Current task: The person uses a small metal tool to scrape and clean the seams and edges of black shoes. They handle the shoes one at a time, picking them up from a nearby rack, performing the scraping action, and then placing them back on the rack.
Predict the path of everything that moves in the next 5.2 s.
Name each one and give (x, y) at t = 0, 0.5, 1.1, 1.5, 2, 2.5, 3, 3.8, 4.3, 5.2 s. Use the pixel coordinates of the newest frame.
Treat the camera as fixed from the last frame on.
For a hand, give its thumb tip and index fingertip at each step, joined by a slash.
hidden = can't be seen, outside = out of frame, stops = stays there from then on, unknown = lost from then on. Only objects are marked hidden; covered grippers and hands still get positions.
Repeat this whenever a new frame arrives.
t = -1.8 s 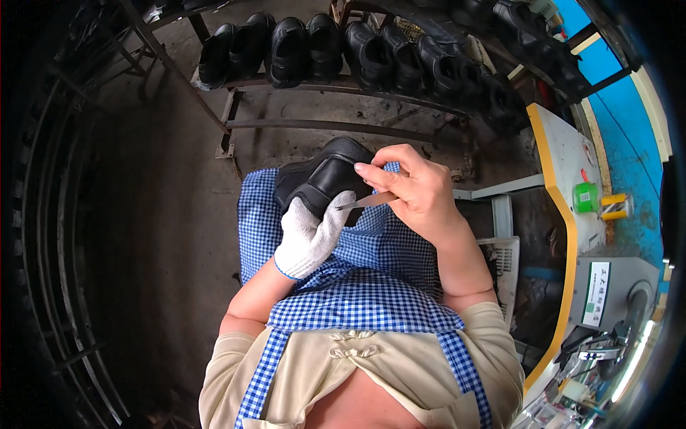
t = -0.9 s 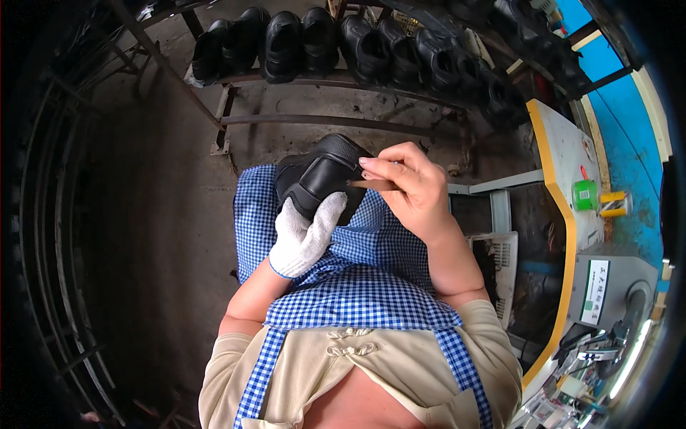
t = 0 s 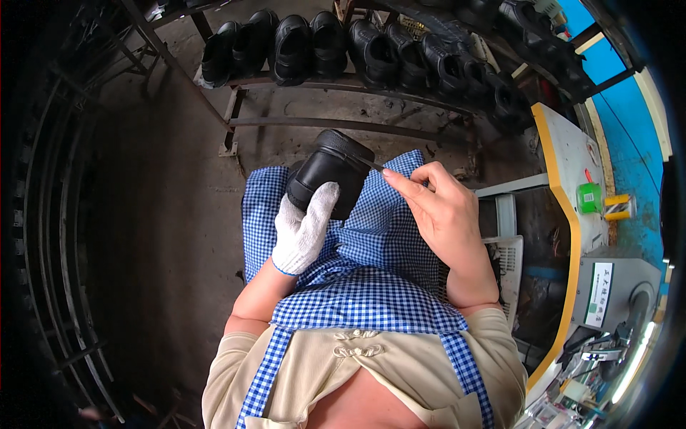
small metal scraping knife: (386, 172) (397, 186) (385, 163) (400, 164) (369, 180) (364, 181) (333, 187) (337, 195) (344, 200) (370, 221)
black leather shoe: (330, 174) (323, 177) (328, 157) (332, 145) (319, 150) (322, 154) (315, 131) (321, 137) (330, 144) (347, 165)
left hand: (329, 187)/(333, 169) (260, 156)/(278, 143) (364, 257)/(362, 230) (320, 210)/(318, 205) (306, 174)/(318, 162) (319, 176)/(323, 162) (330, 196)/(329, 179) (338, 200)/(333, 181) (335, 205)/(334, 189) (341, 197)/(341, 178)
right hand: (401, 193)/(388, 170) (372, 190)/(376, 162) (390, 183)/(373, 178) (378, 195)/(381, 163) (347, 220)/(359, 177) (361, 180)/(355, 166) (354, 189)/(353, 177) (354, 192)/(359, 179) (355, 193)/(364, 184) (368, 203)/(381, 192)

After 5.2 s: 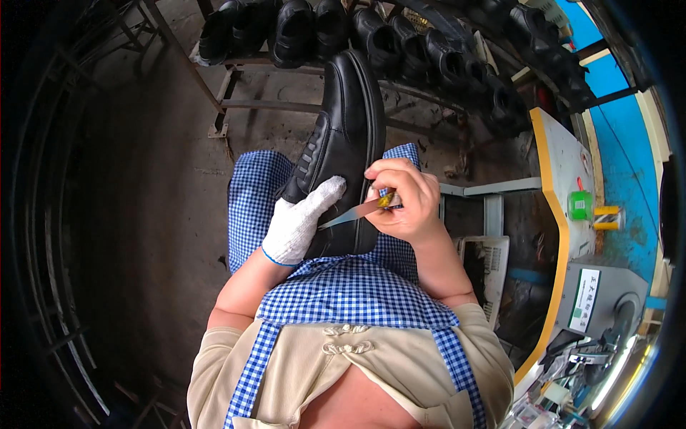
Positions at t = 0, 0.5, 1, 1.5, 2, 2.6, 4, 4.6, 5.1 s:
small metal scraping knife: (364, 209) (390, 196) (424, 125) (463, 132) (374, 168) (370, 209) (350, 175) (398, 189) hidden
black leather shoe: (343, 150) (303, 145) (350, 140) (342, 153) (322, 165) (320, 214) (324, 220) (282, 172) (436, 118)
left hand: (335, 183)/(336, 162) (303, 159)/(306, 143) (316, 174)/(331, 165) (332, 210)/(335, 186) (338, 198)/(312, 120) (350, 206)/(340, 151) (349, 202)/(339, 159) (219, 121)/(243, 101) (292, 104)/(327, 90)
right hand: (363, 190)/(377, 179) (364, 201)/(372, 189) (394, 140)/(405, 104) (412, 150)/(419, 117) (335, 176)/(350, 129) (391, 184)/(381, 175) (371, 164)/(378, 152) (372, 196)/(375, 157) (468, 206)/(505, 153)

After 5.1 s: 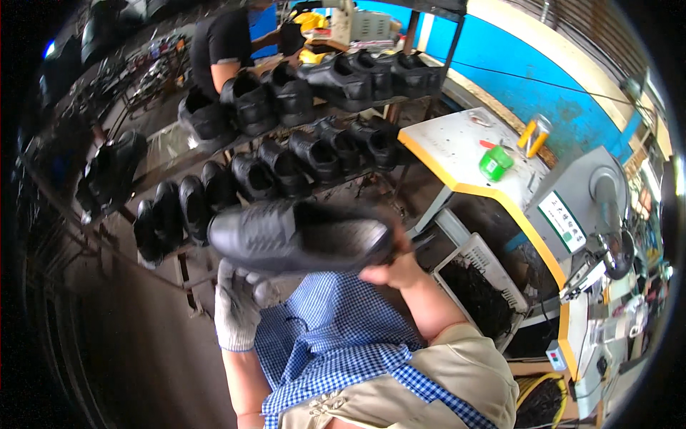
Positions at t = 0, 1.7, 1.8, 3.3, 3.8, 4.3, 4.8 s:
small metal scraping knife: hidden hidden hidden (310, 236) (297, 262) (314, 280) (280, 328)
black leather shoe: hidden (485, 9) (489, 11) (254, 304) (253, 289) (238, 330) (263, 347)
left hand: (214, 285)/(232, 259) (275, 273)/(277, 267) (275, 275)/(277, 268) (268, 315)/(259, 298) (303, 346)/(297, 330) (220, 323)/(194, 298) (271, 335)/(247, 301)
right hand: (365, 275)/(371, 213) (483, 13)/(510, 30) (488, 16)/(516, 35) (295, 261)/(287, 266) (311, 283)/(297, 289) (308, 289)/(300, 285) (282, 310)/(262, 311)

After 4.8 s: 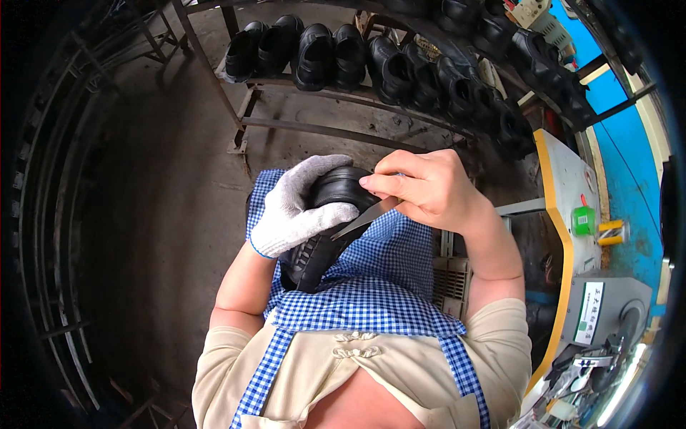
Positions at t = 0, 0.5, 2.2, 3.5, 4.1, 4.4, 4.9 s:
small metal scraping knife: (372, 213) (370, 226) (549, 187) (582, 105) (608, 160) (568, 169) (416, 203)
black leather shoe: (330, 223) (337, 237) (497, 111) hidden hidden hidden hidden
black leather shoe: (591, 111) (591, 111) (591, 111) (589, 108) (629, 142) (463, 148) (331, 204)
left hand: (356, 214)/(344, 163) (371, 230)/(365, 181) (326, 145)/(346, 130) (329, 162)/(337, 164) (362, 188)/(366, 185) (351, 140)/(358, 126) (334, 176)/(331, 132)
right hand: (384, 196)/(371, 183) (396, 215)/(395, 204) (539, 182)/(531, 169) (577, 114)/(588, 114) (605, 160)/(603, 175) (484, 213)/(496, 230) (399, 191)/(395, 172)

